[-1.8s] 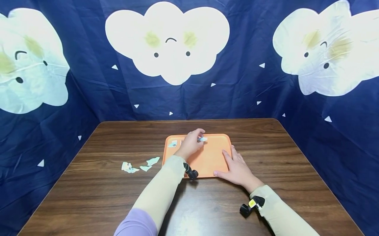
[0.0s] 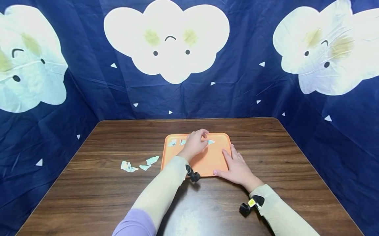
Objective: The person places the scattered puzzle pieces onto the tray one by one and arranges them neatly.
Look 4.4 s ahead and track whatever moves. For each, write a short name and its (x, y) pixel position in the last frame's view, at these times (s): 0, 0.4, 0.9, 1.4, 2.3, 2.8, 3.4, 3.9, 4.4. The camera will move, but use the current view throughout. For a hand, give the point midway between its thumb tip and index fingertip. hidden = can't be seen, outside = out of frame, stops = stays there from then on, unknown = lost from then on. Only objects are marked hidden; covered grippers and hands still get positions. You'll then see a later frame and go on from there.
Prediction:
wide light blue puzzle piece: (152, 160) (152, 160) (152, 160) (152, 160) (153, 159) (153, 158) (153, 157) (157, 153) (164, 152)
left hand: (203, 137) (193, 134) (177, 138) (161, 143) (147, 155) (147, 155) (149, 154) (154, 149) (161, 149)

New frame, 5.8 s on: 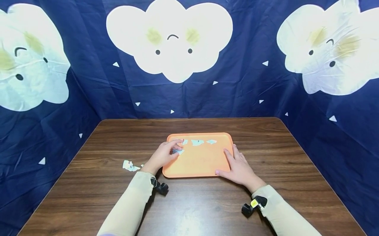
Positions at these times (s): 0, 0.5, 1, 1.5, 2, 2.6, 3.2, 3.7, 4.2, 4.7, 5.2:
triangular light blue puzzle piece: (143, 166) (143, 166) (143, 166) (146, 166) (147, 166) (154, 163) (166, 156) (174, 155) (181, 152) (187, 153) (189, 154)
left hand: (176, 148) (157, 144) (143, 156) (142, 160) (143, 161) (151, 157) (163, 152) (172, 150) (179, 148) (185, 147) (186, 149)

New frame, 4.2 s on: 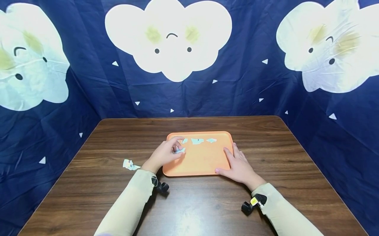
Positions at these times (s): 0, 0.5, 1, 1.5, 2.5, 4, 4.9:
triangular light blue puzzle piece: (181, 151) (186, 152) stops
left hand: (178, 147) (185, 146) (186, 148) (185, 148) (145, 153) (126, 163) (126, 162)

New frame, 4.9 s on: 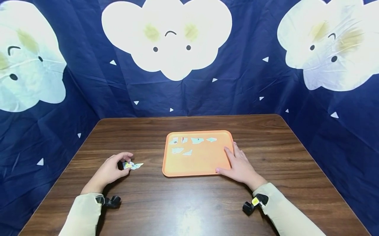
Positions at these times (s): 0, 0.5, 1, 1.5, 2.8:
large patterned puzzle piece: (132, 165) (140, 161) (156, 154) (169, 150) (203, 150)
left hand: (125, 163) (133, 158) (150, 152) (165, 147) (198, 147)

